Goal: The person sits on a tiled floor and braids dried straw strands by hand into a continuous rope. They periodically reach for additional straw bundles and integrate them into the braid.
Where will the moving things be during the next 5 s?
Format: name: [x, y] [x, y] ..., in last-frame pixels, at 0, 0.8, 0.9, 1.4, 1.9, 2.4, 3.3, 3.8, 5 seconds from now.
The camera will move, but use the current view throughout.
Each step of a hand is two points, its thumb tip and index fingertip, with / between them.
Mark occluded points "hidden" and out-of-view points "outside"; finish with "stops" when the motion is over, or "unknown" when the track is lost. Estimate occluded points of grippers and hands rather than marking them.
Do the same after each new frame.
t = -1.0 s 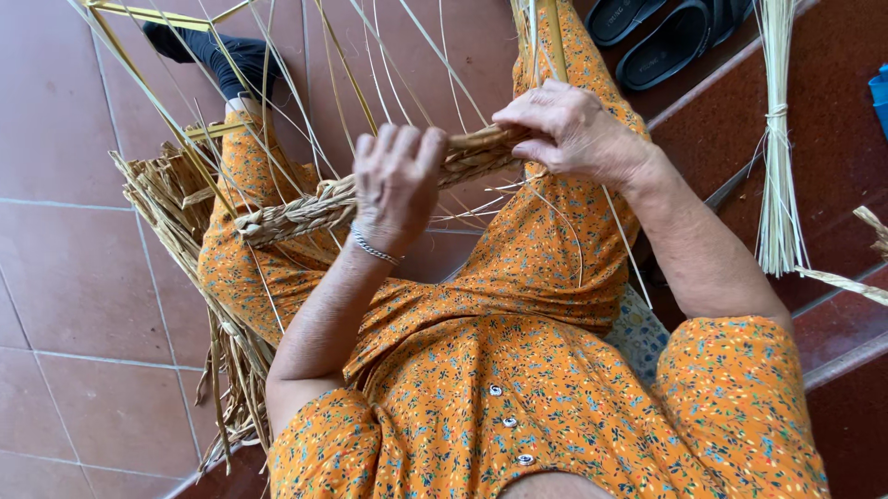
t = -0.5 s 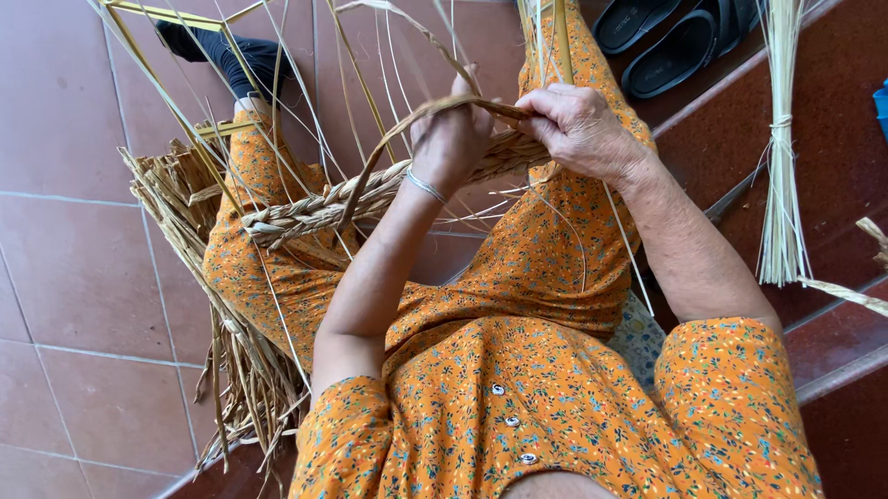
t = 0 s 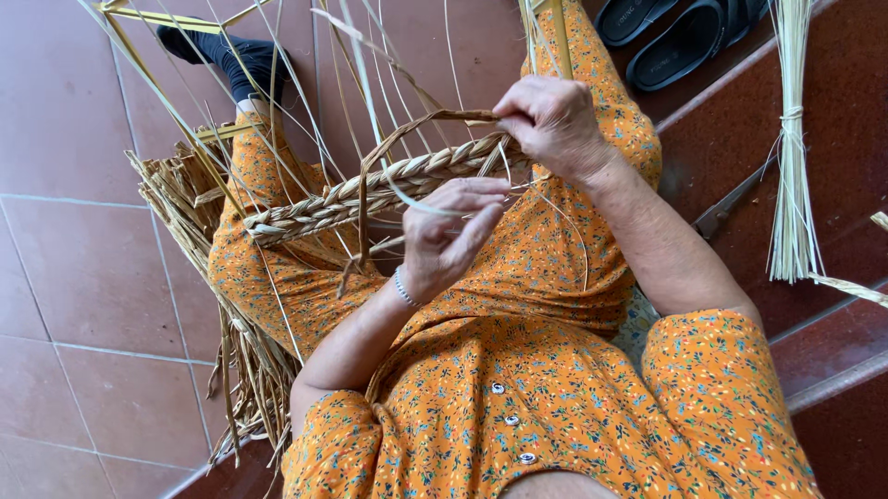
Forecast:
braided straw piece on a spoked frame: [416, 173] [414, 177] [414, 175] [414, 174] [415, 173] [416, 174] [418, 176] [422, 172] [439, 165]
left hand: [484, 196]/[490, 192] [449, 181]/[448, 169] [450, 183]/[436, 168] [386, 148]/[388, 128] [470, 81]/[461, 89] [441, 169]/[399, 116] [408, 182]/[412, 167] [458, 143]/[454, 122] [401, 195]/[397, 179]
right hand: [498, 119]/[501, 110] [497, 110]/[509, 117] [497, 107]/[508, 106] [493, 137]/[486, 124] [504, 122]/[497, 112] [485, 136]/[482, 137] [479, 134]/[468, 125] [486, 129]/[482, 123] [497, 105]/[498, 105]

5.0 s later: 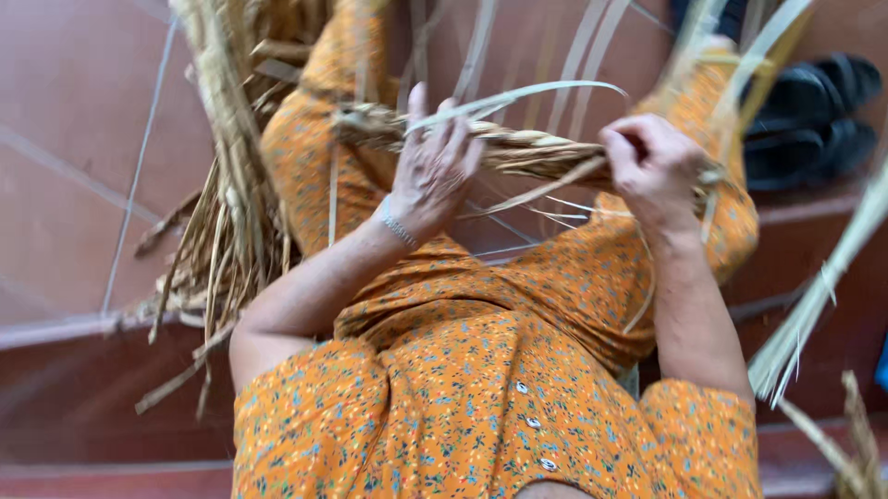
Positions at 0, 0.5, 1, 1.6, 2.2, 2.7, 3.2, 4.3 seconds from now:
braided straw piece on a spoked frame: [524, 150] [549, 139] [564, 133] [534, 145] [514, 156] stops
long pale dried straw strand: hidden hidden hidden [331, 55] [404, 121] [411, 118] [382, 107] [376, 142]
left hand: [470, 157]/[475, 141] [508, 205]/[511, 181] [241, 99]/[236, 103] [286, 90]/[278, 84] [546, 182]/[555, 152] [572, 161]/[568, 148] [517, 201]/[559, 185] [535, 153]/[545, 132]
right hand: [611, 126]/[612, 126] [781, 58]/[762, 64] [691, 135]/[698, 117] [647, 148]/[655, 144] [594, 163]/[602, 156] [587, 178]/[593, 172] [580, 131]/[590, 110] [559, 134]/[556, 131]

